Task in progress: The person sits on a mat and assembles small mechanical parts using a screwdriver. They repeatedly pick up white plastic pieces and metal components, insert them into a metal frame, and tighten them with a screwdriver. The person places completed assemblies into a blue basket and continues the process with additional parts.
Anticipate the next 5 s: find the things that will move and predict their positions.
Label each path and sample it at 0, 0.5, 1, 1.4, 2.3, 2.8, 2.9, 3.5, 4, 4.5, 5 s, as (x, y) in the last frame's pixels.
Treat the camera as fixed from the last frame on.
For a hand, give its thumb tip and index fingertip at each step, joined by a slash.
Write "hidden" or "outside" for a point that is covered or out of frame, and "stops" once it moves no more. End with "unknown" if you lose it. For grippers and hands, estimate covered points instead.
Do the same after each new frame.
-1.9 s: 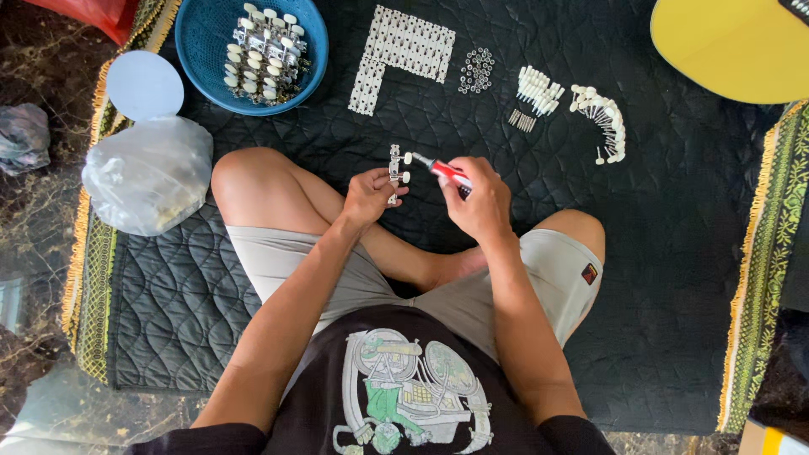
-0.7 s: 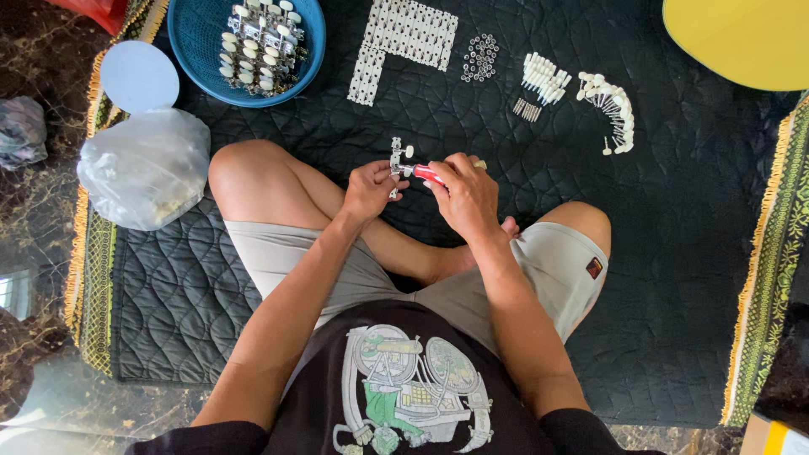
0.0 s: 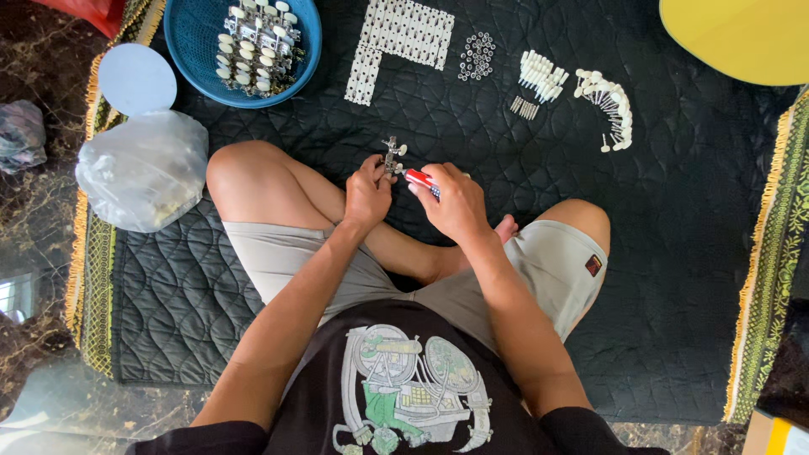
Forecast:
right hand: (415, 186)/(423, 171) (433, 182)/(434, 179) (428, 180)/(426, 171) (427, 188)/(431, 173) (427, 187)/(426, 172) (427, 181)/(424, 176) (421, 196)/(426, 174) (425, 177)/(423, 177) (425, 180)/(418, 171) (424, 191)/(425, 179) (427, 178)/(424, 174)

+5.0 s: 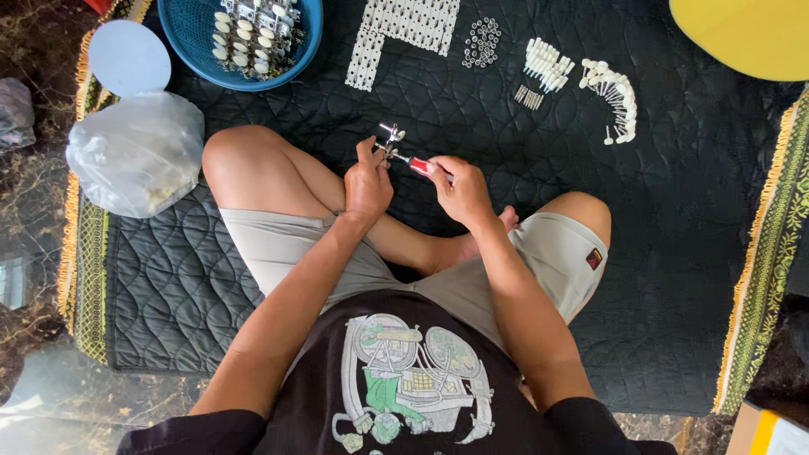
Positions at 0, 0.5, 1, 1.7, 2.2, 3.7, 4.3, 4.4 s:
right hand: (429, 167)/(426, 163) (434, 166)/(429, 167) (432, 168)/(428, 177) (423, 184)/(430, 151) (429, 179)/(430, 163) (425, 180)/(428, 165) stops

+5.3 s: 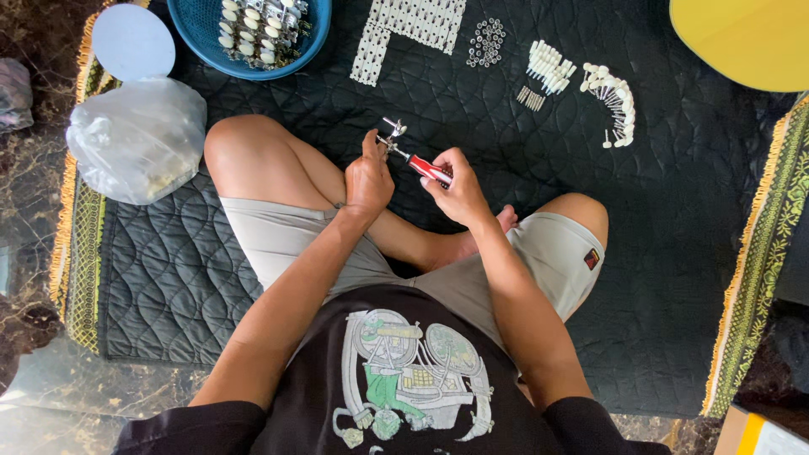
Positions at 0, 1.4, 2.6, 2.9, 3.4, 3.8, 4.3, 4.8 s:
right hand: (423, 181)/(434, 163) (428, 176)/(439, 155) (438, 164)/(435, 167) (438, 172)/(443, 157) (443, 163)/(436, 161) (444, 155)/(437, 162) (439, 170)/(448, 150) (438, 157)/(444, 146)

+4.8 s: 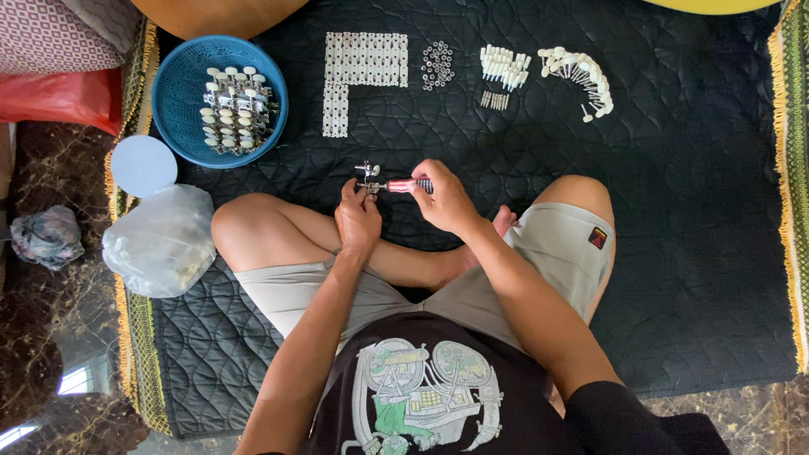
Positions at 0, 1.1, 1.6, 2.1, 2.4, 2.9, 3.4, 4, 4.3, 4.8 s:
flag-patterned screwdriver: (403, 186) (403, 187) (402, 188) (403, 190) (401, 189) (402, 190) (402, 188) (405, 203) (420, 212) (423, 200)
left hand: (368, 198)/(356, 179) (368, 198)/(355, 178) (366, 199)/(354, 178) (365, 200)/(353, 178) (368, 198)/(364, 178) (364, 199)/(363, 179) (370, 198)/(366, 180) (367, 208)/(365, 189) (367, 215)/(365, 198) (371, 199)/(370, 181)
right hand: (410, 185)/(412, 173) (410, 196)/(411, 173) (406, 198)/(411, 177) (409, 194)/(409, 182) (409, 202)/(409, 176) (405, 194)/(410, 180) (411, 192)/(412, 183) (415, 199)/(414, 190) (425, 216)/(426, 200) (430, 203)/(431, 191)

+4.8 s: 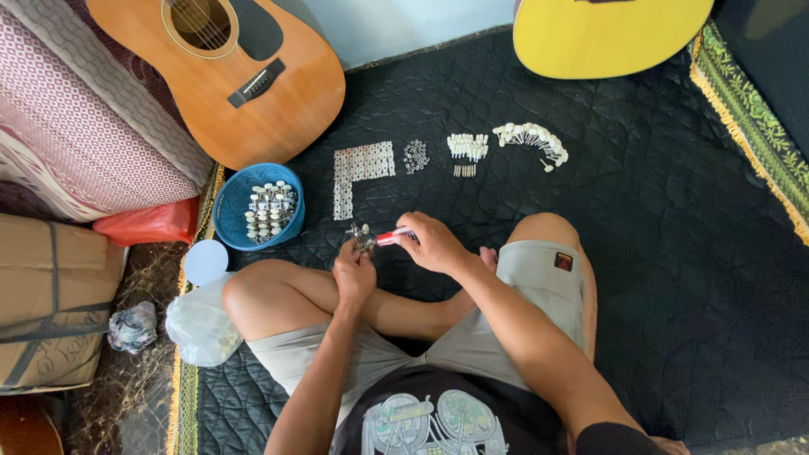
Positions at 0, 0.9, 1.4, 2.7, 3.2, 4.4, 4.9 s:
flag-patterned screwdriver: (392, 236) (375, 229) (364, 227) (371, 226) (371, 228) stops
left hand: (364, 252)/(362, 238) (365, 242)/(362, 229) (360, 241)/(359, 229) (359, 237)/(354, 225) (356, 236)/(351, 225) (360, 238)/(357, 227) (361, 238)/(359, 226)
right hand: (397, 237)/(397, 229) (383, 230)/(385, 225) (373, 232)/(378, 229) (383, 231)/(383, 227) (385, 227)/(384, 226) (381, 243)/(373, 230) (380, 239)/(382, 237)

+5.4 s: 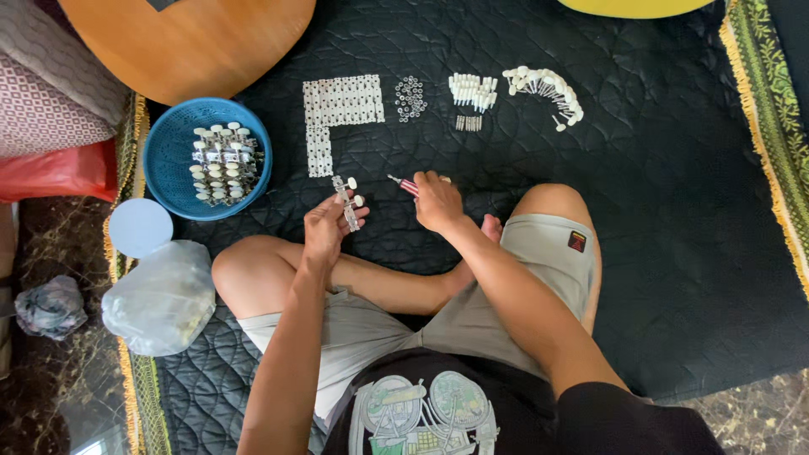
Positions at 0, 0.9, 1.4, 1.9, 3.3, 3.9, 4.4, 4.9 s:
left hand: (341, 197)/(351, 192) (365, 201)/(373, 198) (363, 200)/(368, 197) (361, 206)/(360, 200) (357, 202)/(355, 185) (362, 209)/(361, 190) (363, 210)/(362, 193) (366, 215)/(362, 193)
right hand: (417, 199)/(419, 185) (372, 212)/(374, 211) (374, 203)/(380, 209) (408, 179)/(430, 194) (408, 195)/(403, 188) (372, 213)/(366, 206) (374, 214)/(366, 211) (375, 214)/(367, 213)

